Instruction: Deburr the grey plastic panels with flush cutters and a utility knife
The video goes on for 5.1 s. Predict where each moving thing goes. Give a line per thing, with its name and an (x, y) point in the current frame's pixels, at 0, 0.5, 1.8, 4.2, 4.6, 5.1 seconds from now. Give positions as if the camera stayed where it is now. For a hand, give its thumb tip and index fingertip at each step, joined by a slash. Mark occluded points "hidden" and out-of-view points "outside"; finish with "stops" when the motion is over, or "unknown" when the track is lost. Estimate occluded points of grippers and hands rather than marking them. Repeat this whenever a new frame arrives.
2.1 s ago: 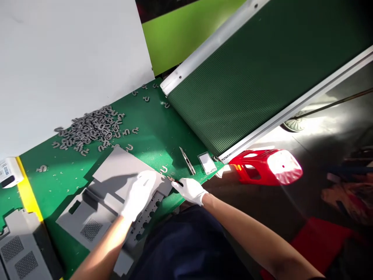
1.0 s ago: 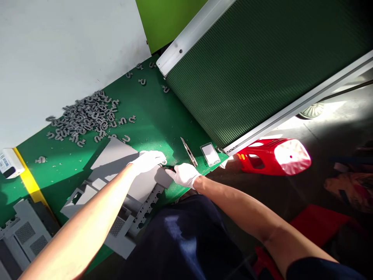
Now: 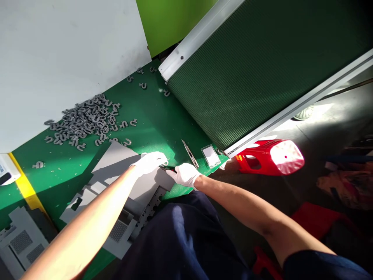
grey plastic panel: (118, 199) (120, 196) (121, 191) hidden outside outside
red and black flush cutters: (171, 169) (164, 159) (140, 151) (165, 163) stops
slim utility knife: (190, 154) (190, 154) (190, 154) (175, 151) outside outside
left hand: (166, 160)/(167, 165) (124, 135)/(125, 139) (131, 137)/(133, 143) unknown
right hand: (167, 172)/(177, 175) (158, 161)/(160, 167) (135, 153)/(146, 155) (164, 152)/(168, 155) outside outside

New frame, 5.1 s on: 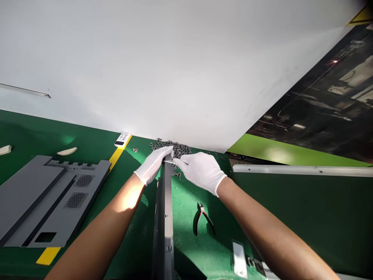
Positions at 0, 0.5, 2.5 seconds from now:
grey plastic panel: (165, 222) (165, 225) (168, 235)
slim utility knife: (175, 163) (176, 163) (182, 263)
left hand: (173, 146)/(172, 159) (174, 146)/(172, 159) (178, 164)/(175, 153)
right hand: (175, 160)/(184, 171) (175, 161)/(185, 171) (188, 263)/outside

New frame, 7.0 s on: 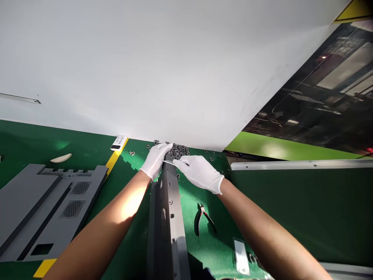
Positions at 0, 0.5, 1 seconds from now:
grey plastic panel: (169, 224) (163, 220) (160, 220)
slim utility knife: (175, 163) (168, 161) (163, 161)
left hand: (175, 145)/(168, 152) (168, 146)/(160, 154) (165, 147)/(158, 154)
right hand: (175, 160)/(187, 172) (167, 158)/(176, 168) (164, 159)/(175, 168)

